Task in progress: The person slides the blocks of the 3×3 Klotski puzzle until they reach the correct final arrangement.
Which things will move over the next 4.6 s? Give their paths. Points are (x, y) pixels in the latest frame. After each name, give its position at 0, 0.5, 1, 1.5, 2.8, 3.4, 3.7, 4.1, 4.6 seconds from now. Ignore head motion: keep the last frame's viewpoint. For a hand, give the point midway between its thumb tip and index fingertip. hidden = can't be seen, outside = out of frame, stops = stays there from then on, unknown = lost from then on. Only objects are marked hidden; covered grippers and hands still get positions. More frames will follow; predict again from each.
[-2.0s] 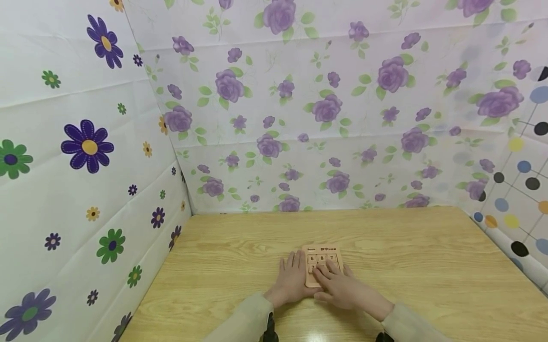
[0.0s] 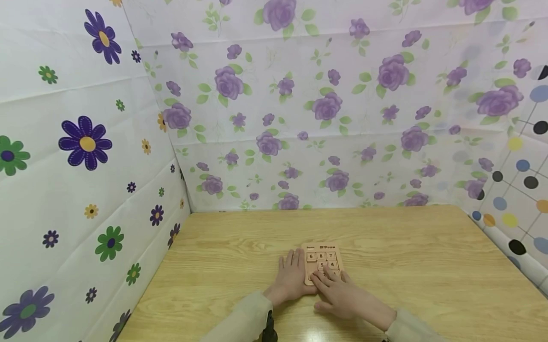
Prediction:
right hand: (307, 287) (307, 285) (307, 273) (304, 264) (305, 270) (306, 275) (306, 275) (308, 271) (312, 267)

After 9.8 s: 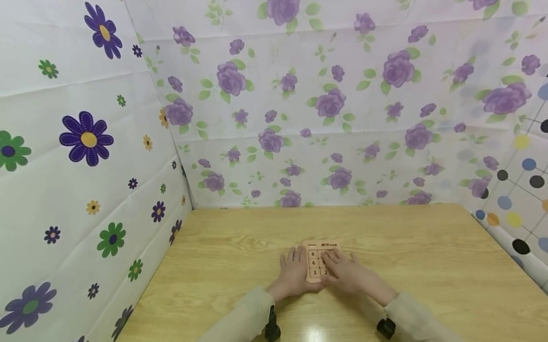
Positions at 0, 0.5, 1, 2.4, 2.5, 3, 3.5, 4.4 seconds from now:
right hand: (317, 262) (325, 267) (328, 273) (327, 267) unknown

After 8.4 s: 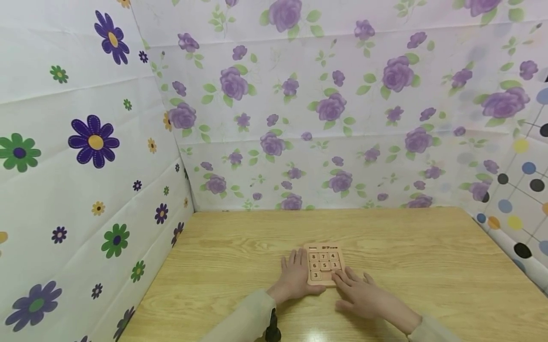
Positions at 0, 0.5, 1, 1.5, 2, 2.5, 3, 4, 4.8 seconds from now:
right hand: (329, 285) (317, 286) unknown

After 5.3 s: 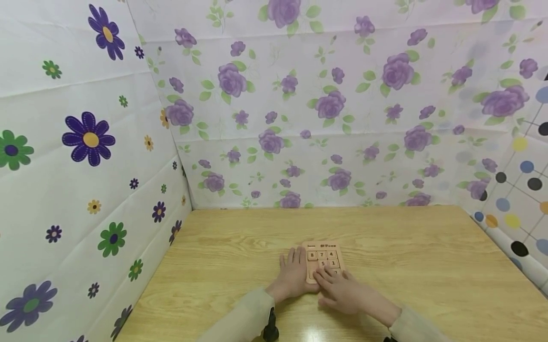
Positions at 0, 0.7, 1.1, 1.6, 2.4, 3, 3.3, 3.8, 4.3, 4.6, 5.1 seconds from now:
right hand: (310, 284) (311, 271) (309, 263) (306, 261) (307, 268) (307, 271) (308, 273) (313, 267) (315, 263) unknown

